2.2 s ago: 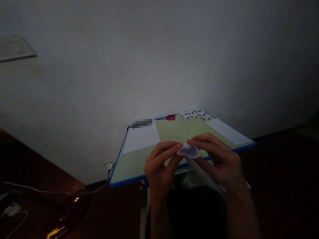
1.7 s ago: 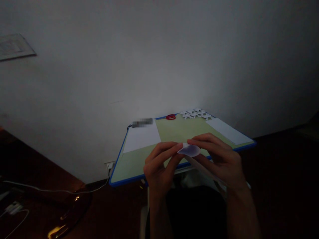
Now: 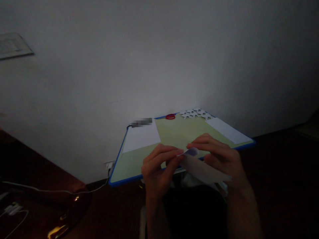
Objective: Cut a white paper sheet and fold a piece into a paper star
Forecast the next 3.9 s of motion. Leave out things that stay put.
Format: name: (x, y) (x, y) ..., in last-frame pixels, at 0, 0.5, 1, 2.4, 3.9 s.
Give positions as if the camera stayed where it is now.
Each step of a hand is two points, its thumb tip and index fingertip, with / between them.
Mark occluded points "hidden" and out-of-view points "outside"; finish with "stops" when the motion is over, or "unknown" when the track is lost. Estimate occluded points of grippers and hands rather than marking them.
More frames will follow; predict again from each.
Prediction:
folded white paper: (194, 163) (196, 158) (194, 158) (192, 156) (197, 167)
left hand: (182, 156)/(185, 154) (186, 156)/(189, 157) (183, 155)/(187, 158) (196, 159)/(196, 160) (183, 164)/(188, 164)
right hand: (205, 160)/(190, 148) (192, 158)/(190, 151) (193, 155)/(197, 153) (196, 155)/(197, 155) (194, 167)/(187, 161)

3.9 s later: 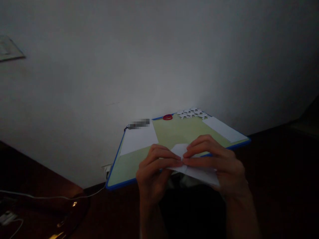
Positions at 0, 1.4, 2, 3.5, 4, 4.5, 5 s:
folded white paper: (192, 169) (196, 169) (190, 163) (181, 143) (181, 142) (179, 143) (182, 152)
left hand: (179, 166)/(184, 166) (188, 186)/(194, 180) (181, 156)/(180, 152) (172, 151)/(177, 145) (171, 151)/(175, 146) (172, 151)/(175, 148) (171, 155)/(173, 154)
right hand: (189, 169)/(182, 163) (192, 150)/(186, 145) (190, 148)/(188, 137) (182, 149)/(181, 144) (181, 149)/(180, 142) (182, 148)/(181, 135) (186, 155)/(189, 147)

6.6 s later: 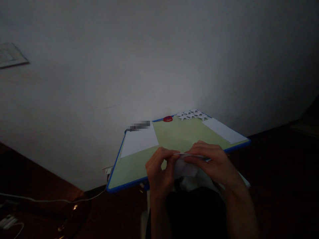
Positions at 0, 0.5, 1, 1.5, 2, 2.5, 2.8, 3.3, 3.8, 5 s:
folded white paper: (184, 164) (190, 161) (189, 149) (182, 147) (179, 150) (180, 150) (179, 150) (177, 157) (194, 145) (179, 157)
left hand: (177, 153)/(180, 158) (184, 156)/(182, 153) (184, 154)/(180, 151) (178, 151)/(179, 152) (174, 151)/(175, 157) (178, 153)/(177, 152) (180, 153)/(179, 152) (172, 159)/(172, 165) (156, 154)/(158, 152) (173, 158)/(174, 164)
right hand: (183, 158)/(184, 161) (185, 164)/(195, 169) (185, 149)/(191, 154) (183, 146)/(185, 151) (188, 143)/(191, 153) (181, 150)/(180, 149) (181, 151)/(179, 150) (180, 153)/(178, 153) (196, 145)/(196, 142) (186, 158)/(185, 157)

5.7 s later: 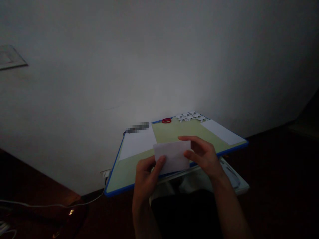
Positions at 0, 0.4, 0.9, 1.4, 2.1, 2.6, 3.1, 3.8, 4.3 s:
folded white paper: (173, 157) (172, 165) (176, 173) (176, 165) (178, 158) (183, 169) (176, 163) (184, 170) (187, 172)
left hand: (165, 158)/(166, 168) (165, 155)/(166, 158) (165, 154)/(169, 163) (160, 150)/(164, 156) (176, 163)/(164, 140) (164, 151)/(165, 157) (159, 148)/(152, 139) (164, 153)/(160, 139) (175, 157)/(170, 145)
right hand: (182, 151)/(179, 141) (177, 155)/(175, 151) (176, 154)/(179, 158) (176, 151)/(175, 140) (186, 140)/(180, 136) (193, 151)/(180, 133) (180, 154)/(176, 136) (183, 150)/(182, 135) (186, 143)/(193, 153)

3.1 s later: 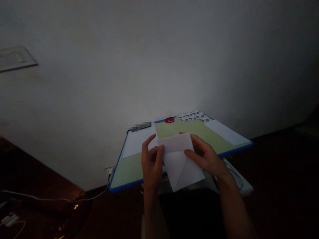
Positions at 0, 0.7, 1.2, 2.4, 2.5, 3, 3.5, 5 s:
folded white paper: (180, 161) (188, 167) (191, 170) (172, 164) (172, 164) (164, 149) (167, 151) (176, 146)
left hand: (164, 145)/(156, 137) (169, 150)/(164, 137) (179, 155)/(174, 143) (155, 144)/(154, 143) (155, 144)/(154, 143) (150, 144)/(152, 145) (165, 149)/(160, 142) (168, 152)/(163, 142)
right hand: (184, 152)/(180, 135) (188, 148)/(186, 134) (190, 141)/(197, 151) (183, 182)/(178, 174) (183, 183)/(177, 174) (178, 163)/(177, 160) (178, 158)/(178, 155) (180, 146)/(186, 128)

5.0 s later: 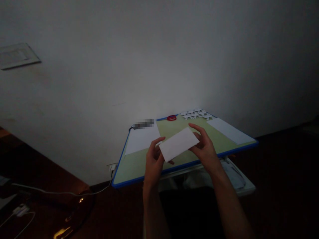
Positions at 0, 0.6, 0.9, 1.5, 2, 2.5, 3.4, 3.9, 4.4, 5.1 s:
folded white paper: (178, 144) (181, 153) (180, 155) (185, 161) (187, 166) (183, 171) (188, 160) (187, 159) (188, 161) (182, 162)
left hand: (170, 149)/(165, 139) (178, 153)/(174, 145) (180, 155)/(176, 146) (178, 150)/(181, 146) (180, 156)/(180, 150) (179, 158)/(182, 158) (180, 157)/(178, 150) (178, 153)/(175, 149) (176, 152)/(173, 150) (173, 156)/(172, 154)
right hand: (183, 144)/(189, 126) (185, 139)/(185, 134) (184, 140)/(185, 140) (184, 146)/(185, 148) (181, 152)/(180, 150) (180, 156)/(175, 149) (184, 155)/(181, 133) (188, 153)/(182, 139) (187, 155)/(184, 144) (186, 164)/(183, 151)

